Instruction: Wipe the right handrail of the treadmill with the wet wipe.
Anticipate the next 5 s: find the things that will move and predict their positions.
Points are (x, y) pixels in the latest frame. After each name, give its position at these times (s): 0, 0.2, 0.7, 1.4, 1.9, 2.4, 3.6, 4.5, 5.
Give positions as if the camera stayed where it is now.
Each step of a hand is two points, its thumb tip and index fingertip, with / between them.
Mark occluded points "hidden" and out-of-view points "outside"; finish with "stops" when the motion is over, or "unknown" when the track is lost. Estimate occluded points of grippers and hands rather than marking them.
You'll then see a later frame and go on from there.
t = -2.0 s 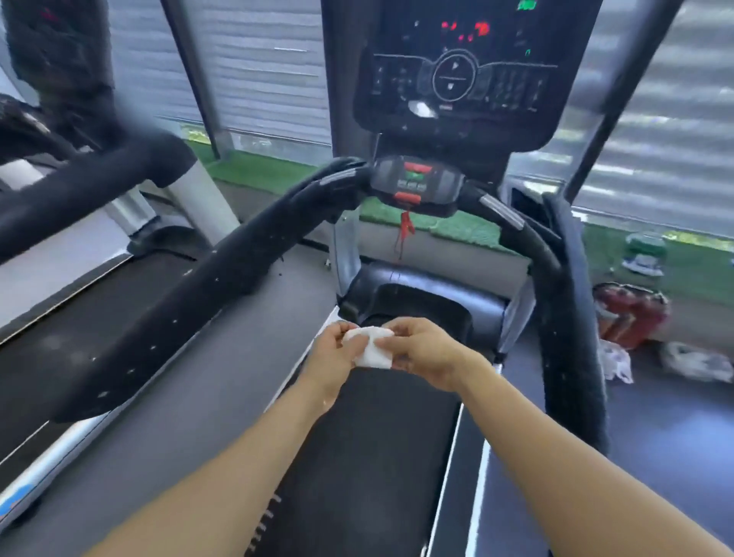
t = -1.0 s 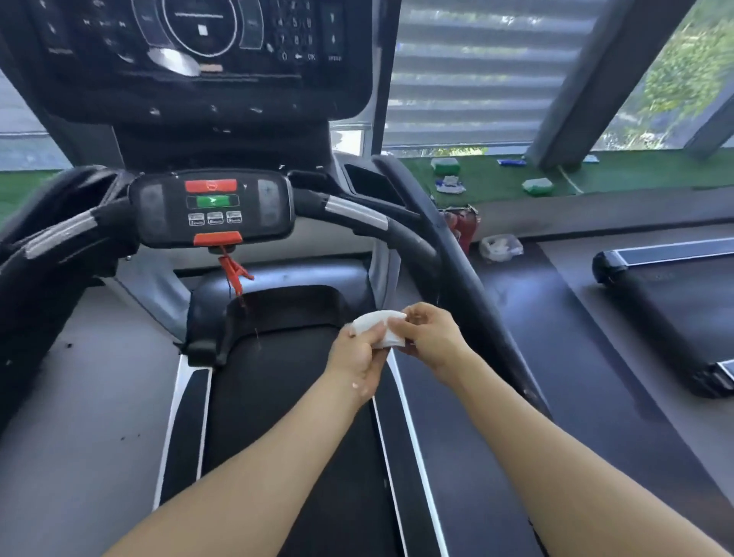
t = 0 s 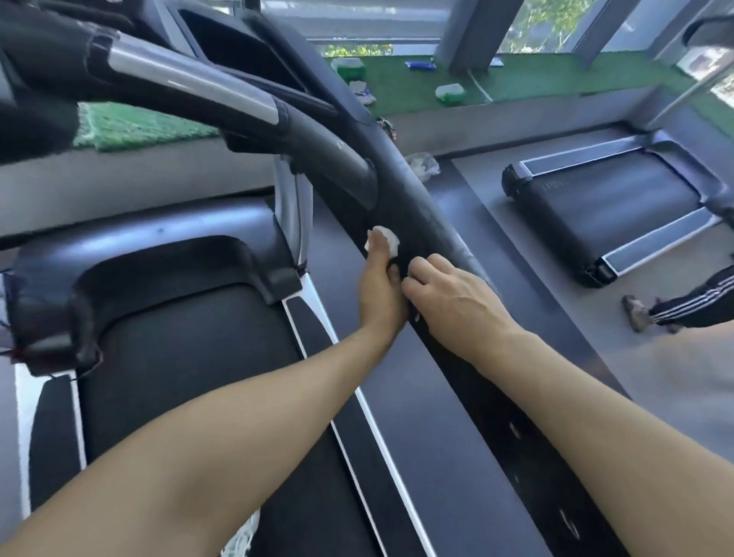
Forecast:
white wet wipe: (384, 240) (386, 235) (373, 233) (380, 260) (382, 269) (380, 261) (417, 250) (397, 232) (401, 256)
left hand: (407, 244)/(406, 273) (383, 258)/(378, 228) (375, 248)/(369, 228) (404, 274)/(381, 256) (403, 286)/(407, 280) (397, 284)/(406, 261) (412, 283)/(410, 234) (398, 237)/(401, 240) (397, 262)/(405, 273)
right hand: (439, 310)/(421, 302) (437, 306)/(427, 303) (430, 297)/(426, 313) (424, 308)/(421, 316) (420, 297)/(417, 310) (418, 299)/(417, 310) (489, 351)/(478, 355) (492, 349)/(468, 356) (484, 348)/(465, 358)

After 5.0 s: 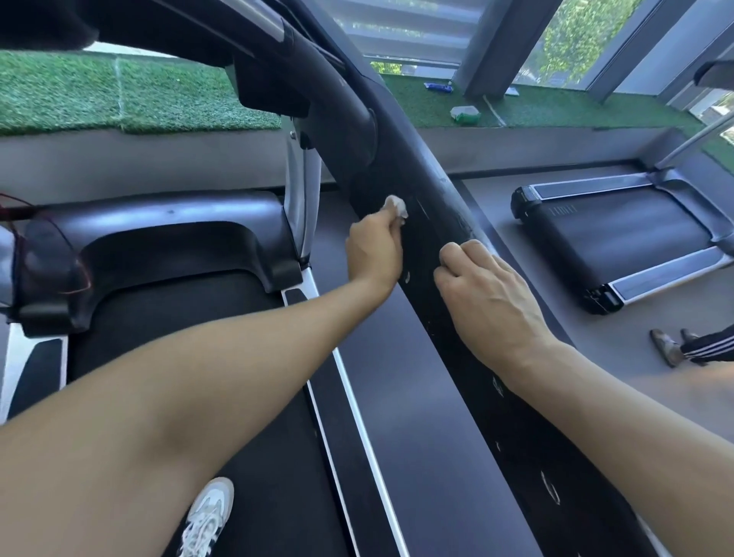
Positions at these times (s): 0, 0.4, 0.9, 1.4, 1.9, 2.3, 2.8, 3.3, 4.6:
white wet wipe: (396, 208) (397, 224) (388, 237) (401, 264) (413, 287) (407, 265) (408, 197) (439, 237) (463, 334)
left hand: (390, 213)/(398, 227) (395, 222)/(403, 239) (383, 236)/(389, 248) (395, 262)/(398, 274) (407, 287)/(410, 301) (403, 266)/(406, 283) (403, 186)/(404, 220) (436, 228)/(436, 260) (460, 325)/(459, 346)
right hand: (468, 284)/(450, 301) (467, 285)/(449, 302) (464, 290)/(447, 306) (461, 285)/(445, 300) (458, 290)/(444, 305) (462, 292)/(447, 309) (488, 303)/(466, 312) (519, 344)/(493, 335) (542, 394)/(524, 395)

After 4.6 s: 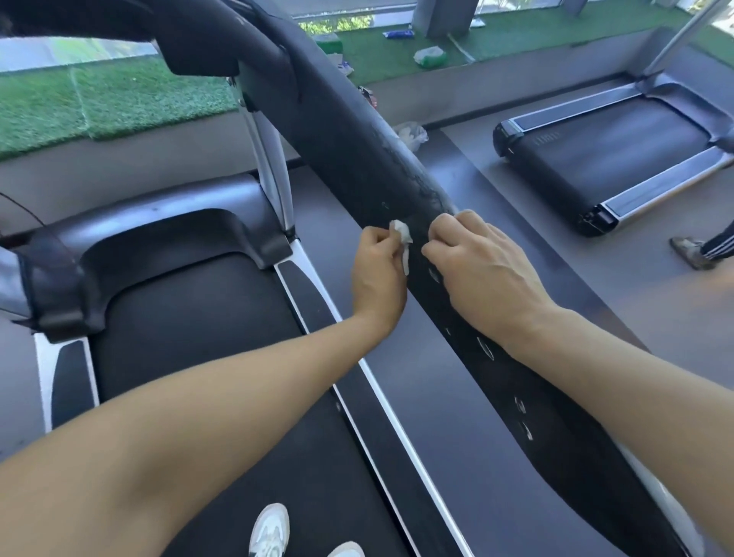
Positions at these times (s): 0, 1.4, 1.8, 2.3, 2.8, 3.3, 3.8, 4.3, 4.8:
white wet wipe: (400, 238) (386, 209) (367, 194) (359, 199) (378, 237) (411, 266) (446, 292) (444, 285) (433, 257)
left hand: (395, 230)/(399, 250) (384, 210)/(388, 225) (364, 195)/(373, 207) (353, 204)/(364, 207) (370, 235)/(384, 249) (403, 266)/(413, 276) (443, 286)/(453, 302) (440, 289)/(452, 297) (430, 259)/(442, 269)
right hand: (464, 267)/(445, 269) (456, 264)/(435, 284) (456, 275)/(432, 281) (449, 265)/(431, 281) (450, 260)/(432, 279) (445, 268)/(433, 283) (506, 330)/(488, 330) (497, 318)/(478, 321) (498, 315)/(475, 320)

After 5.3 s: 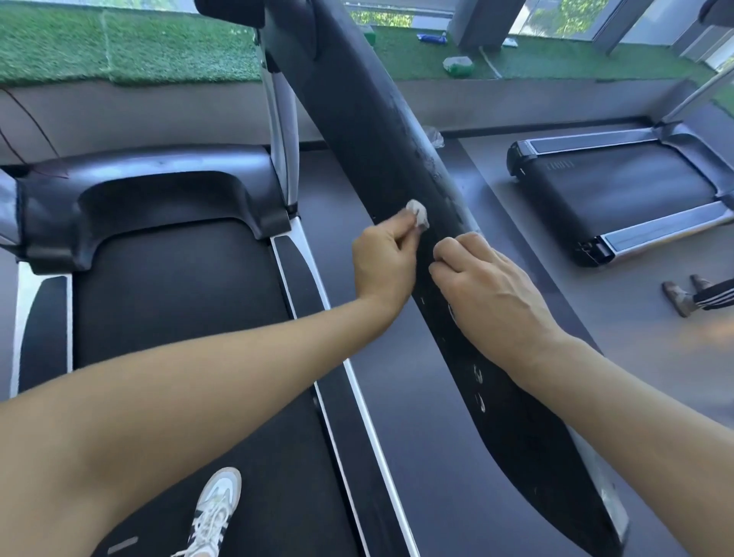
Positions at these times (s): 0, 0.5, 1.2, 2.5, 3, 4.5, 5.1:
white wet wipe: (417, 215) (414, 214) (420, 244) (391, 239) (423, 252) (474, 330) (472, 342)
left hand: (418, 217)/(426, 235) (414, 210)/(416, 207) (426, 256)/(431, 238) (387, 248)/(391, 239) (419, 261)/(420, 249) (475, 340)/(488, 334) (470, 349)/(484, 350)
right hand: (468, 278)/(447, 286) (472, 286)/(452, 291) (461, 271)/(446, 281) (462, 279)/(446, 291) (512, 345)/(492, 338) (529, 391)/(509, 376) (526, 387)/(505, 376)

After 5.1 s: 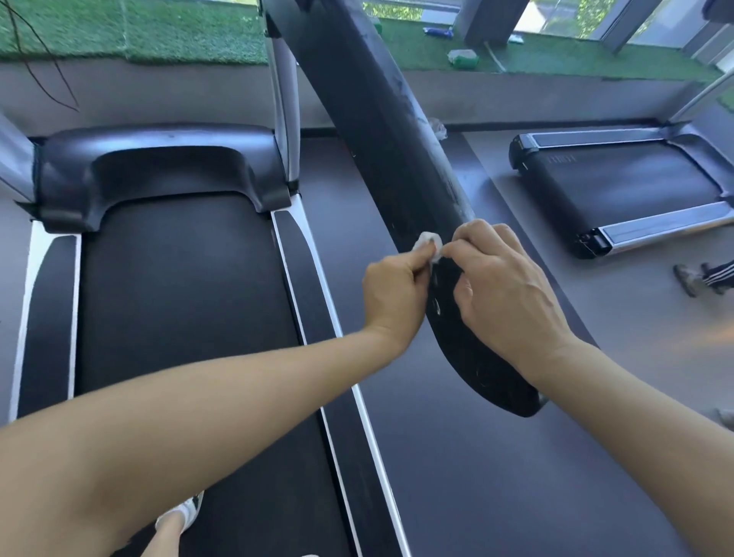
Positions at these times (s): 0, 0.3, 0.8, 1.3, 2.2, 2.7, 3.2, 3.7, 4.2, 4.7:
white wet wipe: (429, 246) (409, 212) (405, 207) (393, 210) (416, 268) (434, 271) (445, 262) (460, 306) (472, 317) (462, 295)
left hand: (426, 251)/(440, 255) (398, 223)/(410, 240) (397, 216)/(407, 228) (382, 215)/(394, 217) (408, 274)/(418, 271) (431, 274)/(440, 268) (442, 271)/(460, 280) (457, 311)/(471, 315) (472, 317)/(483, 331) (465, 302)/(472, 290)
right hand: (467, 266)/(451, 261) (469, 276)/(453, 264) (470, 277)/(454, 267) (469, 272)/(451, 264) (467, 269)/(452, 272) (475, 274)/(460, 279) (490, 304)/(474, 291) (492, 308)/(484, 301) (504, 324)/(492, 314) (507, 331)/(489, 299)

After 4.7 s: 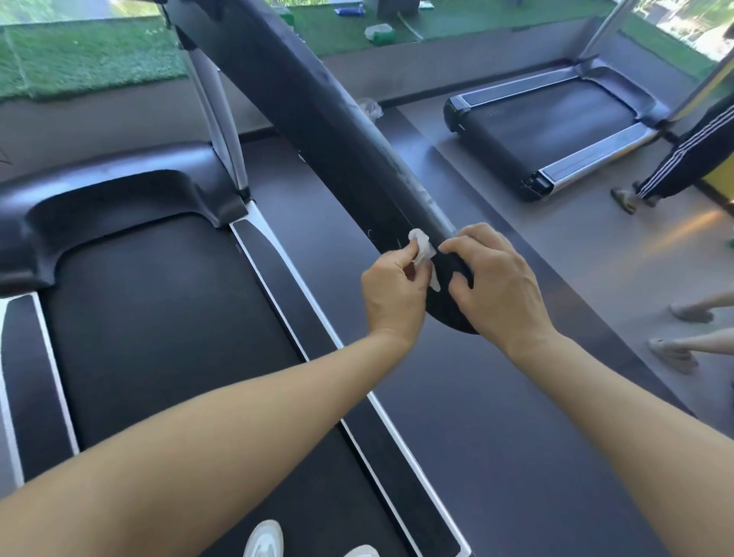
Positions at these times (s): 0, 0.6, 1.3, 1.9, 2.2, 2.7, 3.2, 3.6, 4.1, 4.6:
white wet wipe: (422, 249) (400, 237) (403, 261) (412, 283) (379, 244) (369, 228) (425, 299) (465, 320) (463, 321) (480, 358)
left hand: (425, 254)/(430, 243) (394, 233)/(404, 249) (393, 263)/(400, 276) (401, 287)/(412, 296) (367, 258)/(379, 254) (358, 236)/(366, 232) (416, 313)/(422, 312) (458, 311)/(464, 323) (456, 312)/(462, 319) (473, 344)/(484, 345)
right hand: (464, 269)/(444, 247) (472, 276)/(450, 249) (474, 281)/(452, 251) (472, 283)/(451, 251) (471, 282)/(450, 250) (470, 283)/(451, 249) (504, 317)/(478, 285) (517, 327)/(489, 304) (527, 336)/(493, 304) (508, 341)/(499, 324)

